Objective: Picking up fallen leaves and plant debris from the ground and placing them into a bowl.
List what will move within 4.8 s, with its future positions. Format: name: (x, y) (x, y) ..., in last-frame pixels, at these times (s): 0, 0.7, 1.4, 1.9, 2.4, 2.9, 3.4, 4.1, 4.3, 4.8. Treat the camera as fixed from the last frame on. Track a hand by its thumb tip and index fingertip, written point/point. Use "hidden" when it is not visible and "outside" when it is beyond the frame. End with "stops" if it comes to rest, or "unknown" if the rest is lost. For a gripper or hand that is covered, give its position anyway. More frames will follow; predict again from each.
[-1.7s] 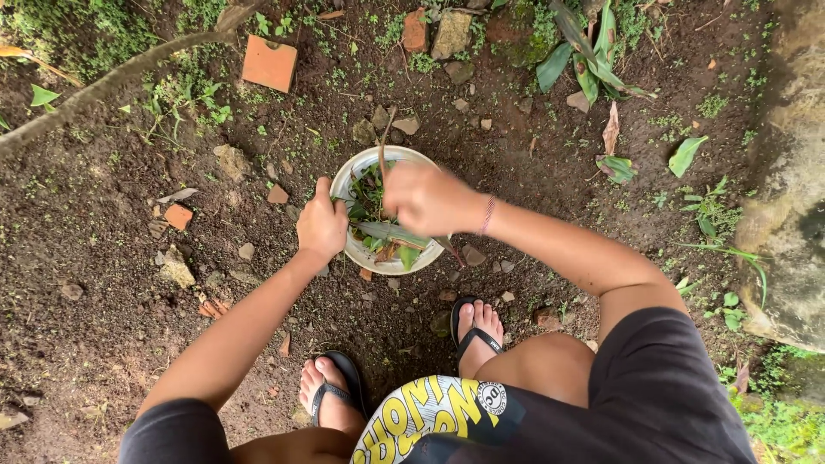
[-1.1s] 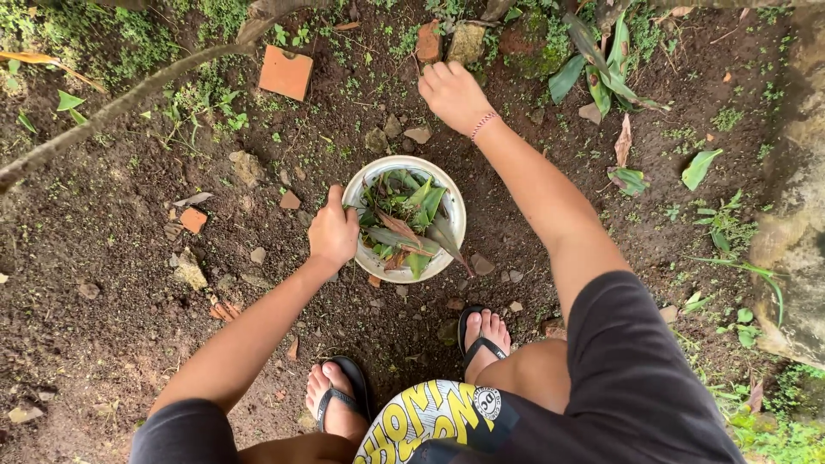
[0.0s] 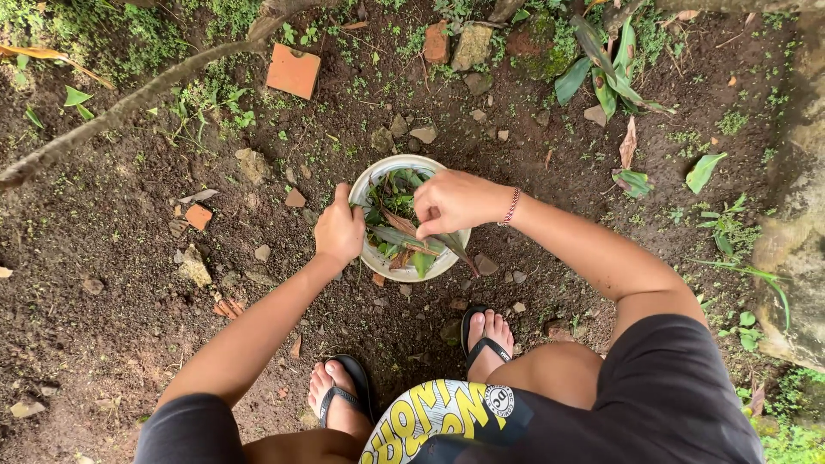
right hand: (419, 230)/(425, 230) (442, 87)/(454, 75) (458, 99)/(458, 103) (432, 119)/(435, 120) (458, 61)/(459, 53) (455, 52)/(449, 43) (455, 34)/(442, 34) (455, 50)/(430, 3) (451, 36)/outside (466, 28)/(468, 44)

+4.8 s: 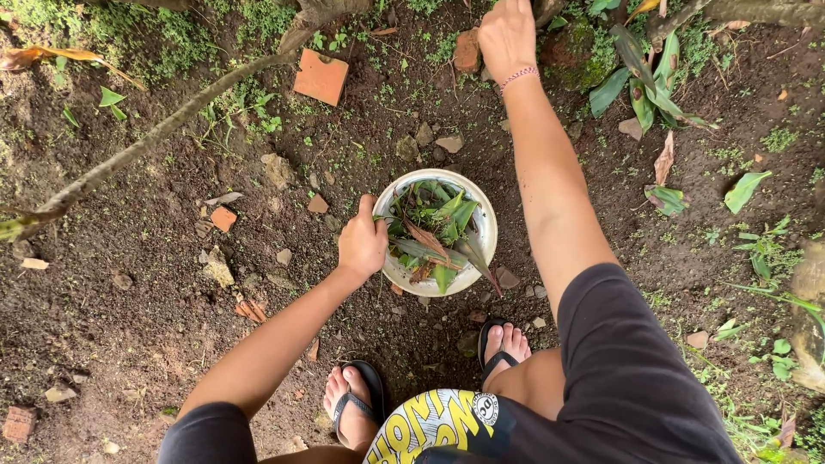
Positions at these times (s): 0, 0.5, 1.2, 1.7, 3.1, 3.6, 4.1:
white bowl: (434, 233) (432, 230) (431, 227) (431, 228) (434, 227) (435, 232) (470, 212)
left hand: (375, 222)/(377, 208) (379, 221)/(378, 209) (380, 219)/(376, 205) (381, 221)/(377, 208) (376, 214)/(376, 207) (383, 221)/(379, 204) (429, 216)/(416, 213)
right hand: (501, 33)/(502, 49) (447, 216)/(433, 217) (448, 234)/(421, 212) (463, 144)/(449, 137) (553, 55)/(530, 41) (465, 191)/(452, 180) (503, 179)/(500, 163)

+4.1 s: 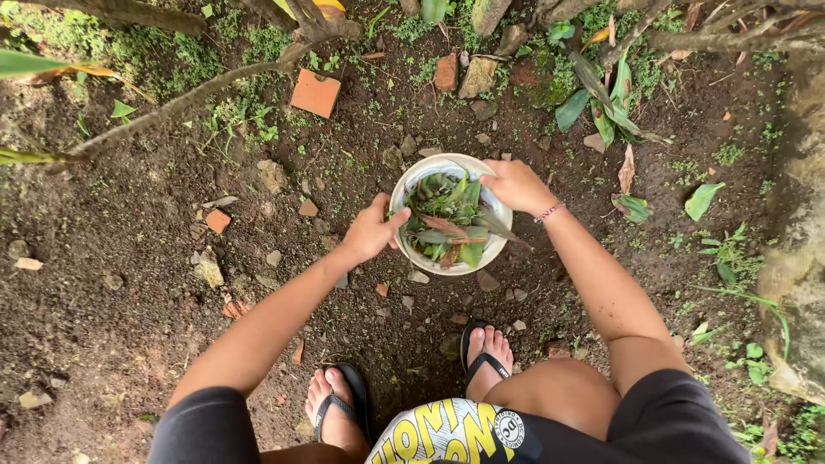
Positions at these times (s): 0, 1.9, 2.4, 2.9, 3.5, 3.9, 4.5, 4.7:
white bowl: (451, 214) (463, 221) (443, 227) stops
left hand: (411, 211)/(400, 212) (420, 197)/(447, 158) (399, 196)/(418, 181) (400, 115)/(412, 103) (426, 90)/(437, 64) (429, 89)/(432, 75) (421, 103)/(423, 102) (424, 111)/(426, 109)
right hand: (480, 181)/(478, 169) (607, 24)/(612, 14) (616, 33)/outside (608, 44)/outside (506, 239)/(500, 236) (496, 232)/(498, 225) stops

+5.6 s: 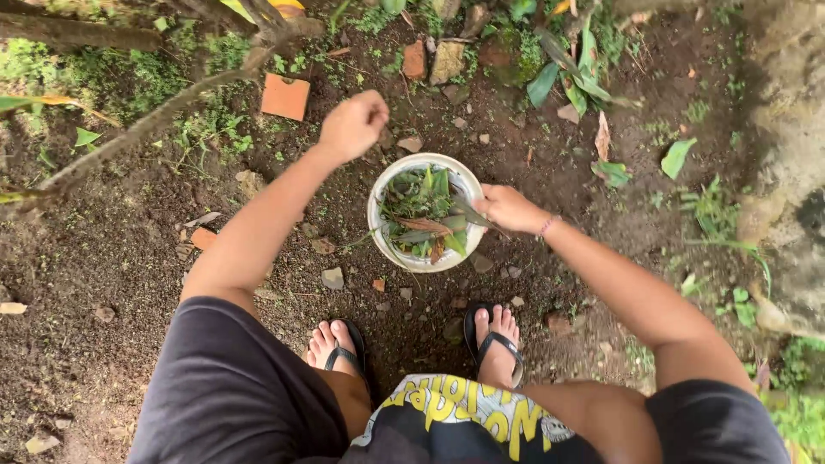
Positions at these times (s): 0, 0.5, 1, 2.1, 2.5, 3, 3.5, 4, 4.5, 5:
white bowl: (427, 213) (429, 214) (458, 215) stops
left hand: (387, 120)/(388, 118) (405, 183)/(401, 174) (417, 193)/(418, 182) (417, 194)/(422, 182) (417, 194)/(422, 182) (417, 193)/(422, 182) (432, 196)/(427, 184) (431, 195)/(425, 182) (430, 195)/(428, 185) (418, 195)/(422, 181)
right hand: (471, 199)/(471, 193) (552, 190)/(551, 188) (575, 159)/(578, 143) (584, 143)/(574, 138) (569, 152)/(560, 146) (588, 145)/(580, 141) (501, 195)/(492, 197) (561, 176)/(568, 169) (568, 164)/(566, 164) (525, 157)/(516, 161)

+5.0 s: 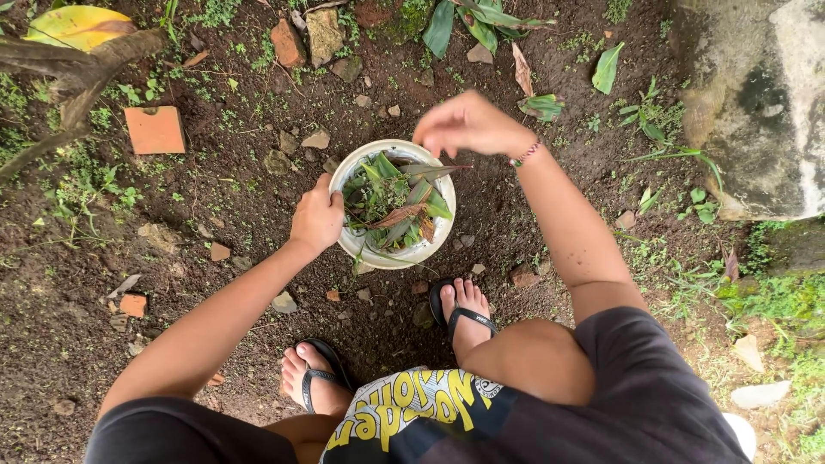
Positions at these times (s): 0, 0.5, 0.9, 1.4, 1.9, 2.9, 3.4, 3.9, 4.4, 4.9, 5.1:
right hand: (428, 130)/(421, 136) (455, 90)/(467, 93) (458, 84)/(469, 94) (487, 82)/(476, 84) (465, 81)/(461, 83) (462, 60)/(458, 56) (397, 166)/(387, 166) (402, 89)/(398, 80) (390, 80)/(388, 79) (393, 141)/(391, 145) (411, 41)/(400, 32)

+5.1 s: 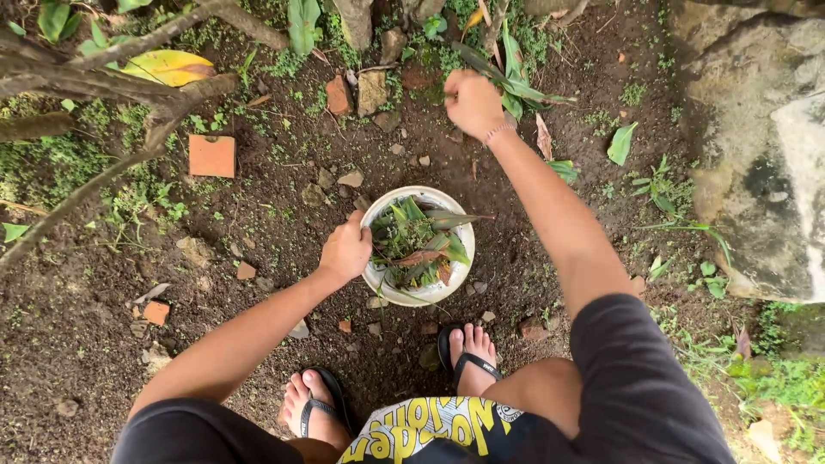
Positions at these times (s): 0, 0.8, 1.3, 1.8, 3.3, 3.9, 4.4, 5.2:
white bowl: (416, 246) (414, 243) (414, 242) (413, 244) (409, 236) (413, 239) (410, 237) (426, 232)
left hand: (365, 232)/(369, 220) (360, 228)/(366, 219) (367, 227)/(364, 213) (368, 231)/(369, 222) (366, 219)/(361, 209) (308, 159)/(305, 149) (324, 111)/(324, 88) (309, 106)/(313, 107)
right hand: (453, 103)/(444, 95) (439, 92)/(431, 98) (428, 214)/(421, 211) (454, 123)/(452, 117) (434, 233)/(424, 230) (451, 239)/(464, 240) (469, 257)/(463, 240) (461, 228)/(468, 231)

